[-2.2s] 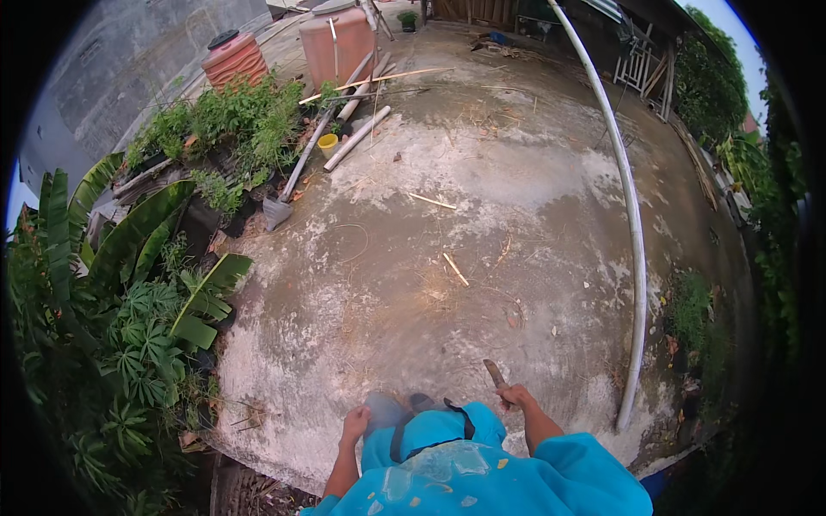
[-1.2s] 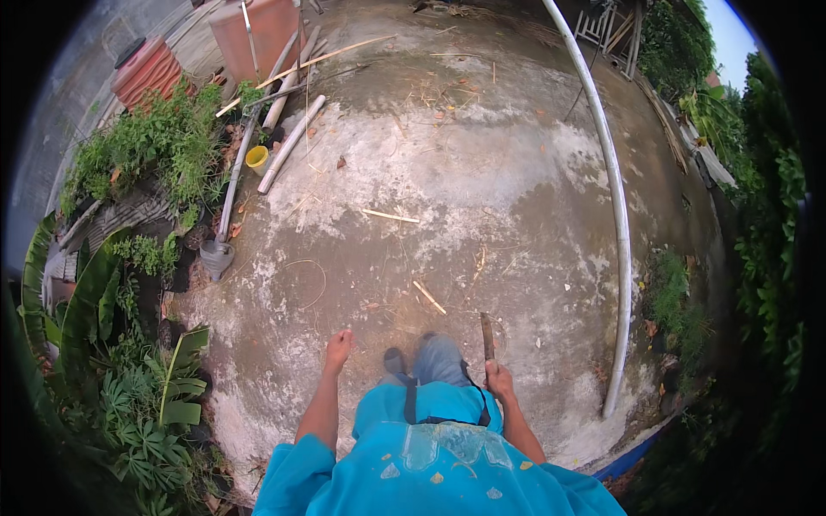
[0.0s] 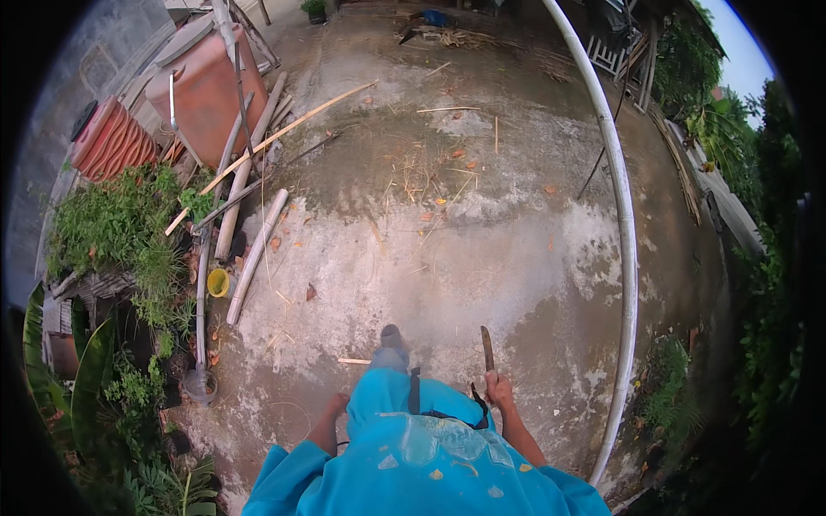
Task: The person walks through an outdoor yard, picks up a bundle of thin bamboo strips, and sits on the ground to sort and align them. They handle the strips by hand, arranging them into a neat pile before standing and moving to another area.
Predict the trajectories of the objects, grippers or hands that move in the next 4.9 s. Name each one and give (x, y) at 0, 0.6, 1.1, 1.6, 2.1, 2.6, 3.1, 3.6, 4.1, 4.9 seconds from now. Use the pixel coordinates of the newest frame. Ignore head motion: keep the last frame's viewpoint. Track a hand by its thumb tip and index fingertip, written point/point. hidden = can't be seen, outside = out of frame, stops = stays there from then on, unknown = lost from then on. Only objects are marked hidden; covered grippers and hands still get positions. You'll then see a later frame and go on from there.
machete with a wooden handle: (488, 353) (492, 206) (486, 115) (482, 161) (471, 123) (459, 45) (457, 69) (439, 40) (434, 32) (415, 19)
left hand: (350, 398)/(353, 404) (357, 246)/(359, 249) (368, 210)/(367, 214) (366, 106)/(368, 111) (360, 102)/(362, 105) (377, 85)/(378, 90) (382, 55)/(381, 60) (369, 33)/(369, 41) (378, 23)/(378, 31) (357, 6)/(358, 13)
right hand: (486, 372)/(487, 385) (480, 311)/(481, 326) (486, 126)/(488, 138) (476, 165)/(479, 180) (470, 127)/(471, 138) (455, 46)/(462, 51) (452, 69)/(455, 75) (438, 38)/(437, 43) (431, 30)/(433, 34) (412, 17)/(411, 21)

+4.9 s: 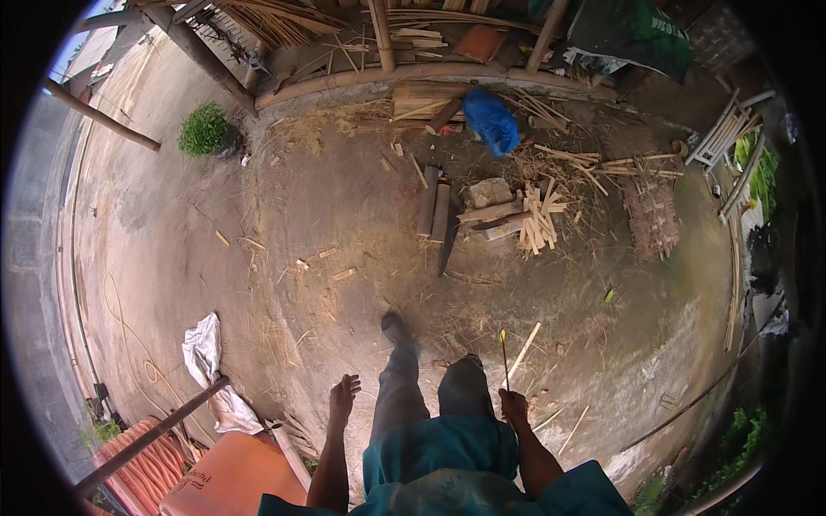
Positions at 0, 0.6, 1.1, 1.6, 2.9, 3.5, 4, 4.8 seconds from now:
machete with a wooden handle: (506, 369) (470, 266) (503, 231) (449, 210) (478, 214) (457, 158) (442, 129) (416, 184)
left hand: (345, 375)/(357, 378) (343, 375)/(336, 380) (316, 234)/(317, 251) (318, 169)/(320, 172) (339, 113)/(339, 117) (380, 76)/(382, 77) (379, 77)/(378, 83) (437, 89)/(423, 85)
right hand: (502, 390)/(501, 404) (460, 293)/(463, 307) (488, 250)/(486, 265) (439, 223)/(438, 241) (459, 210)/(444, 215) (437, 153)/(425, 164) (429, 129)/(424, 142) (404, 177)/(387, 186)

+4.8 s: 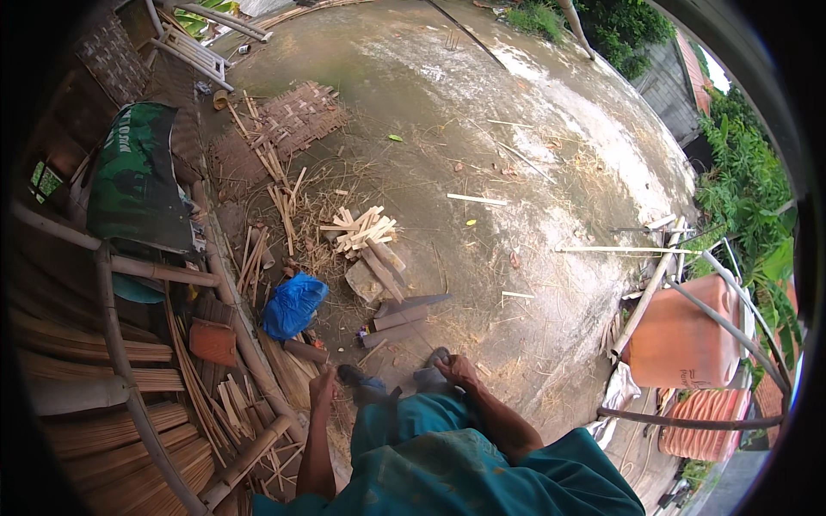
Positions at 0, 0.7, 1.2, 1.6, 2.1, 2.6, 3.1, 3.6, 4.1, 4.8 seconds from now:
machete with a wooden handle: (430, 348) (553, 292) (557, 284) (527, 237) (584, 230) (518, 260) (599, 245) (558, 233) (630, 204) (620, 162)
left hand: (330, 372)/(331, 387) (464, 328)/(462, 342) (419, 345)/(419, 349) (464, 287)/(463, 292) (466, 318)/(465, 321) (486, 311)/(483, 317) (483, 294)/(483, 299) (498, 249)/(498, 257) (536, 164)/(533, 170) (531, 123)/(527, 128)
right hand: (433, 360)/(442, 369) (540, 313)/(533, 325) (547, 294)/(540, 304) (540, 253)/(543, 264) (576, 237)/(570, 243) (532, 258)/(534, 263) (590, 251)/(584, 255) (565, 233)/(563, 245) (620, 203)/(613, 203) (619, 168)/(617, 173)

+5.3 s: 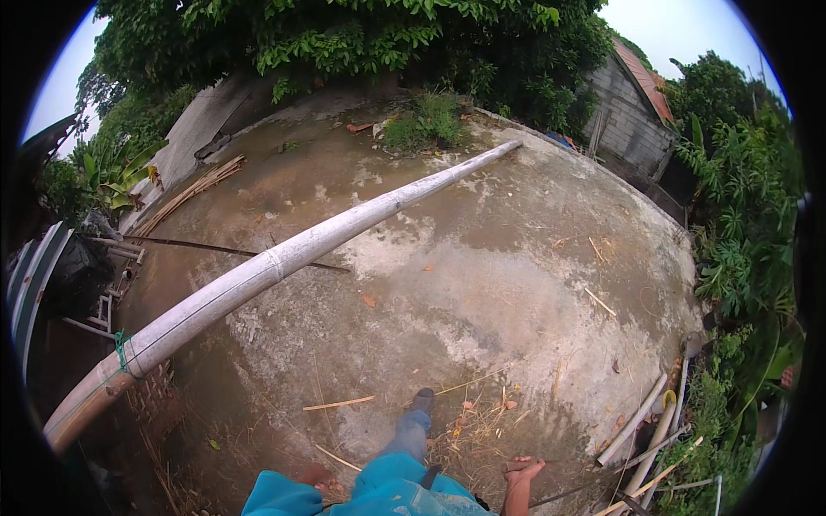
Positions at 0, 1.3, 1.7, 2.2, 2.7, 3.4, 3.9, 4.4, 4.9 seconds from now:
machete with a wooden handle: hidden (566, 291) (534, 170) (535, 147) (535, 131) (566, 151) (519, 115) (481, 94) (472, 103)
left hand: (332, 473)/(329, 477) (487, 256)/(485, 262) (575, 171)/(573, 181) (550, 142)/(550, 146) (552, 123)/(551, 127) (521, 108)/(521, 110) (496, 98)/(494, 101) (497, 129)/(499, 133) (458, 92)/(457, 96)
right hand: (544, 460)/(530, 462) (568, 307)/(567, 317) (546, 184)/(544, 191) (609, 252)/(608, 264) (547, 135)/(550, 146) (562, 154)/(569, 162) (525, 121)/(530, 125) (476, 96)/(471, 93) (469, 109)/(472, 112)

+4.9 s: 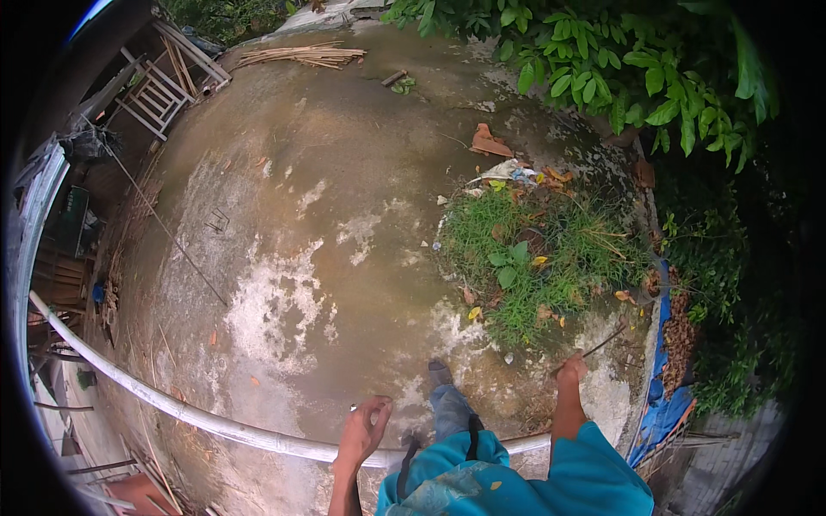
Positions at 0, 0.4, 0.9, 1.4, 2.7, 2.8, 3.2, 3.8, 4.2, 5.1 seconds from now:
machete with a wooden handle: (598, 347) (512, 366) (320, 377) hidden hidden hidden (237, 150) (247, 113) (254, 93) (288, 47)
left hand: (391, 409)/(389, 404) (410, 396)/(407, 391) (436, 381)/(434, 367) (347, 290)/(349, 284) (261, 168)/(266, 171) (260, 163)/(265, 165) (217, 162)/(220, 164) (217, 136)/(220, 140) (225, 69)/(227, 70) (267, 76)/(266, 80)
right hand: (579, 348)/(570, 358) (538, 295)/(534, 309) (355, 365)/(356, 348) (571, 301)/(566, 310) (379, 126)/(366, 131) (351, 125)/(342, 134) (246, 145)/(259, 142) (305, 98)/(298, 105) (258, 92)/(266, 96) (285, 47)/(295, 48)

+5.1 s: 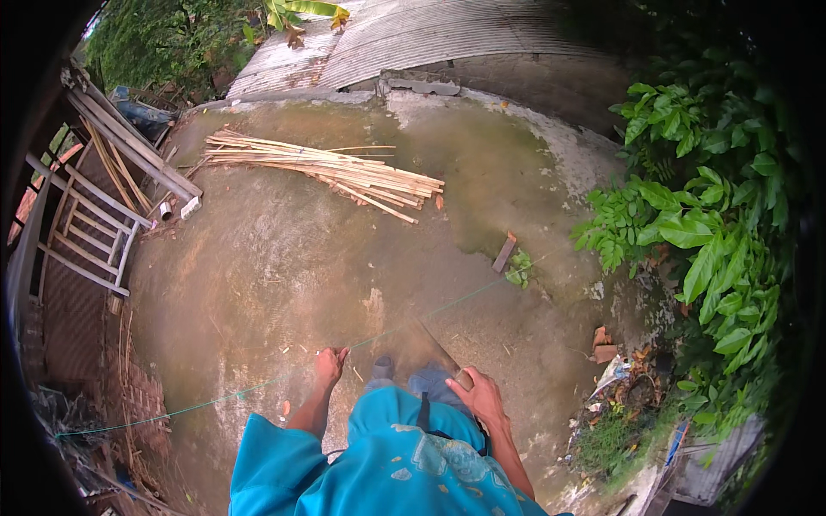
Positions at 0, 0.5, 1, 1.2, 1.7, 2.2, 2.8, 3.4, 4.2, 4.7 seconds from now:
machete with a wooden handle: (444, 355) (575, 369) (569, 347) (521, 342) (506, 239) (383, 174) (527, 130) (330, 155) (256, 153) (291, 168)
left hand: (348, 351)/(344, 352) (336, 344)/(330, 346) (344, 364)/(337, 365) (348, 376)/(345, 375) (355, 388)/(354, 386) (372, 385)/(371, 384) (386, 392)/(378, 395) (324, 316)/(326, 326) (271, 160)/(279, 170) (299, 168)/(303, 174)
right hand: (457, 380)/(472, 373) (590, 356)/(576, 365) (549, 366)/(545, 376) (529, 371)/(539, 369) (512, 240)/(513, 256) (405, 185)/(421, 183) (518, 129)/(500, 140) (328, 155)/(341, 157) (270, 150)/(274, 163) (375, 171)/(379, 175)

